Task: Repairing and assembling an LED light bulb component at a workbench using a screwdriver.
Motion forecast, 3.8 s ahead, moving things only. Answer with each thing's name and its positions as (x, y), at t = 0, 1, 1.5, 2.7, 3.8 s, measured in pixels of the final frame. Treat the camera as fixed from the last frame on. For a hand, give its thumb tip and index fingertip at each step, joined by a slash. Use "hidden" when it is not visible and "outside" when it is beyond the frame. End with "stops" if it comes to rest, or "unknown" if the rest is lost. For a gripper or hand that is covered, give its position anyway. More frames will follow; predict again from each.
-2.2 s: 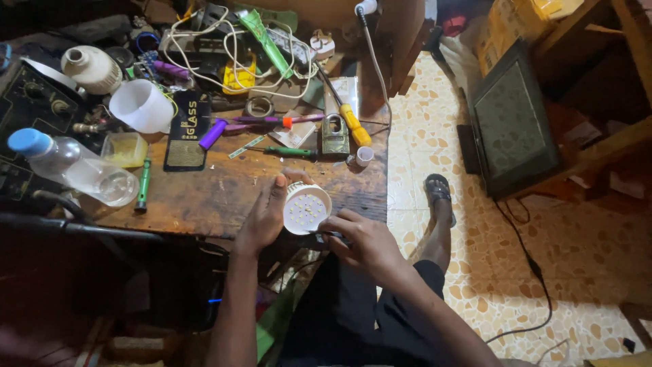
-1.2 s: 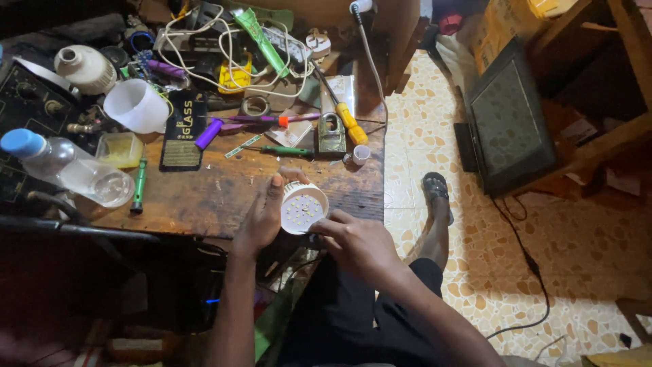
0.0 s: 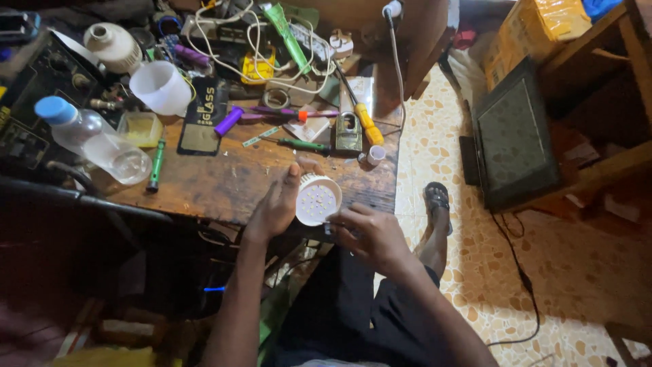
round white LED plate: (317, 204) (313, 202) (315, 204) (314, 201) (329, 197)
black tweezers: (331, 225) (322, 228) (321, 226) (313, 227) (336, 205)
left hand: (292, 168)/(323, 173) (285, 163)/(322, 172) (290, 166)/(323, 177) (285, 166)/(318, 175) (330, 199)/(329, 190)
right hand: (335, 230)/(331, 225) (321, 234)/(323, 230) (322, 236)/(321, 228) (315, 230)/(318, 224) (337, 210)/(339, 207)

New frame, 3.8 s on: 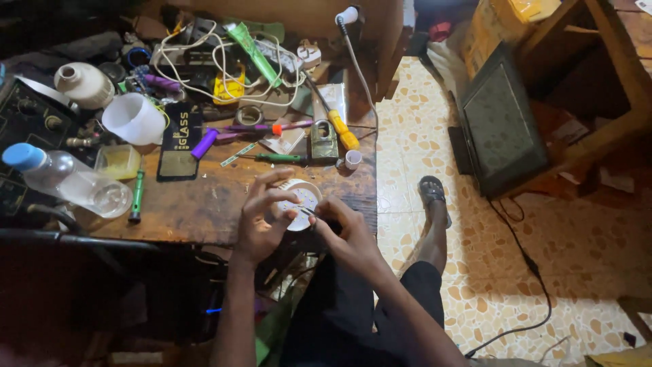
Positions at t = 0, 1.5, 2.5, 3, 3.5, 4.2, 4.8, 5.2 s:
white LED bulb housing: (298, 203) (288, 213) (279, 212) (277, 210) (278, 212) (276, 209) (276, 205) (271, 206)
round white LED plate: (298, 207) (286, 220) (278, 217) (278, 214) (277, 217) (275, 213) stops
black tweezers: (311, 214) (297, 243) (292, 240) (280, 238) (289, 238) (285, 236) (294, 230) hidden
left hand: (299, 209)/(299, 200) (265, 185)/(291, 194) (226, 177)/(275, 188) (220, 176)/(275, 185) (223, 176)/(275, 186) (216, 178)/(266, 183) (215, 185)/(265, 186) (207, 194)/(258, 187)
right hand: (312, 219)/(313, 215) (296, 252)/(293, 241) (292, 246)/(288, 239) (282, 245)/(278, 241) (290, 246)/(286, 239) (289, 245)/(285, 240) (298, 240)/(286, 221) (282, 245)/(287, 236)

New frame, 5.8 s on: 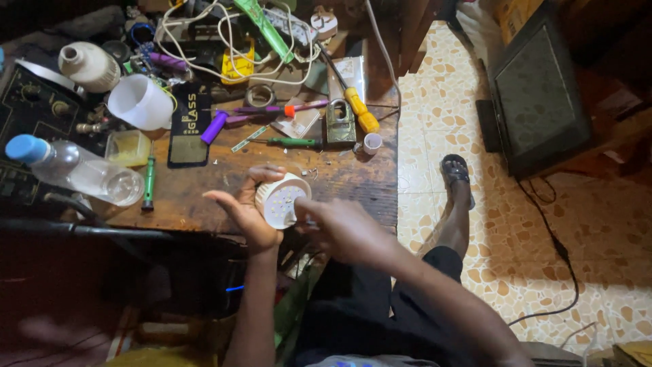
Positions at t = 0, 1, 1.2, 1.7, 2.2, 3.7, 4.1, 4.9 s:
white LED bulb housing: (283, 200) (284, 199) (286, 200) (283, 197) (282, 199) (273, 190) (272, 189) (287, 185)
round white LED plate: (285, 205) (284, 204) (286, 205) (283, 201) (284, 203) (274, 191) (274, 189) (289, 179)
black tweezers: hidden hidden hidden (299, 225) (300, 224) (289, 228) (294, 227) (320, 220)
left hand: (209, 196)/(279, 179) (207, 190)/(276, 177) (208, 190)/(279, 177) (210, 186)/(275, 172) (209, 195)/(274, 180) (200, 208)/(251, 174) (208, 200)/(247, 176) (279, 198)/(278, 158)
right hand: (310, 237)/(302, 219) (312, 234)/(293, 219) (311, 234)/(306, 228) (294, 230)/(298, 230) (306, 234)/(303, 230) (291, 247)/(294, 238) (293, 239)/(298, 227) (309, 220)/(306, 194)

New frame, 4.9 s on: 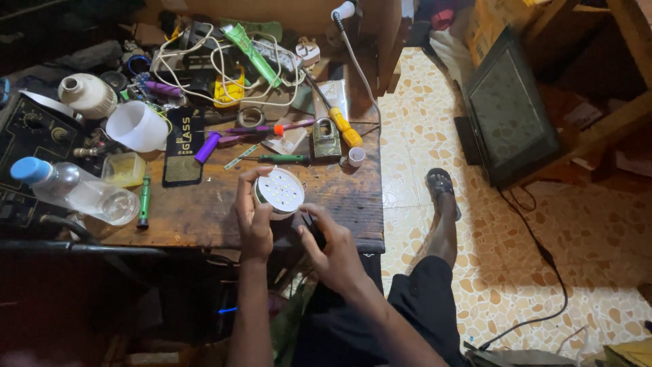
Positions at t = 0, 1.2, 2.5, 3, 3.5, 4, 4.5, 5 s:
white LED bulb housing: (278, 195) (291, 204) (284, 203) (288, 204) (286, 207) (287, 211) (292, 215) (302, 228)
round white LED plate: (280, 190) (271, 204) (288, 197) (292, 217) (303, 207) (313, 202) (338, 205) (330, 215)
black tweezers: (310, 226) hidden hidden (325, 222) (342, 201) (328, 209) hidden hidden
left hand: (271, 208)/(269, 170) (285, 195)/(293, 174) (271, 202)/(282, 176) (253, 204)/(282, 201) (266, 190)/(281, 197) (273, 210)/(283, 199) (271, 221)/(279, 202) (271, 208)/(270, 179)
right hand: (300, 227)/(296, 202) (316, 209)/(307, 197) (311, 204)/(303, 195) (322, 223)/(314, 199) (327, 205)/(326, 196) (306, 225)/(307, 177) (342, 216)/(328, 179) (323, 222)/(323, 183)

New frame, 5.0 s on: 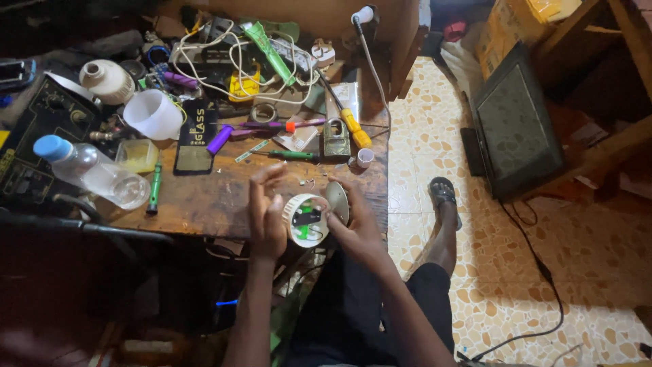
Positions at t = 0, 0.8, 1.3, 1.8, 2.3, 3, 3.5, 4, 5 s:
white LED bulb housing: (307, 220) (298, 216) (269, 205) (262, 199) (266, 198) (271, 197) (274, 197) (269, 200) (269, 204)
round white LED plate: (338, 204) (327, 198) (291, 207) stops
left hand: (278, 198)/(279, 169) (274, 219)/(273, 203) (239, 195)/(259, 181) (232, 190)/(254, 176) (246, 190)/(258, 176) (238, 188)/(259, 174) (282, 194)/(263, 169) (273, 199)/(259, 174) (270, 190)/(264, 177)
right hand: (328, 216)/(330, 178) (345, 194)/(348, 172) (327, 182)/(317, 160) (301, 199)/(292, 192) (278, 193)/(279, 186) (304, 185)/(299, 177) (296, 195)/(290, 183) (294, 196)/(286, 184) (295, 191)/(289, 178)

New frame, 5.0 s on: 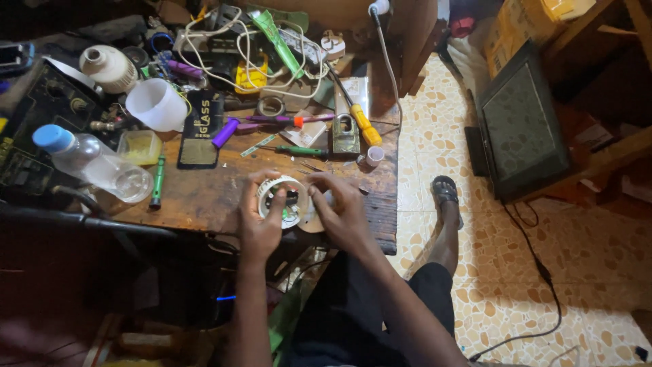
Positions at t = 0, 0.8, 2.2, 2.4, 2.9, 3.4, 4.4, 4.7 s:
slim green precision screwdriver: (300, 151) (350, 202) (323, 212) (322, 212) (345, 171) (305, 158) stops
yellow-handled screwdriver: (357, 111) (357, 111) (357, 111) (357, 111) (357, 111) (363, 114) (353, 233) (348, 233)
left hand: (284, 188)/(278, 174) (258, 194)/(272, 175) (265, 184)/(294, 171) (264, 182)/(293, 171) (269, 185)/(281, 171) (270, 187)/(275, 176) (250, 190)/(284, 176) (252, 189)/(279, 186)
right hand: (309, 189)/(304, 176) (353, 203)/(355, 198) (329, 210)/(329, 210) (325, 211)/(325, 210) (348, 179)/(344, 167) (368, 136)/(375, 123) (386, 246)/(386, 236) (382, 247)/(383, 235)

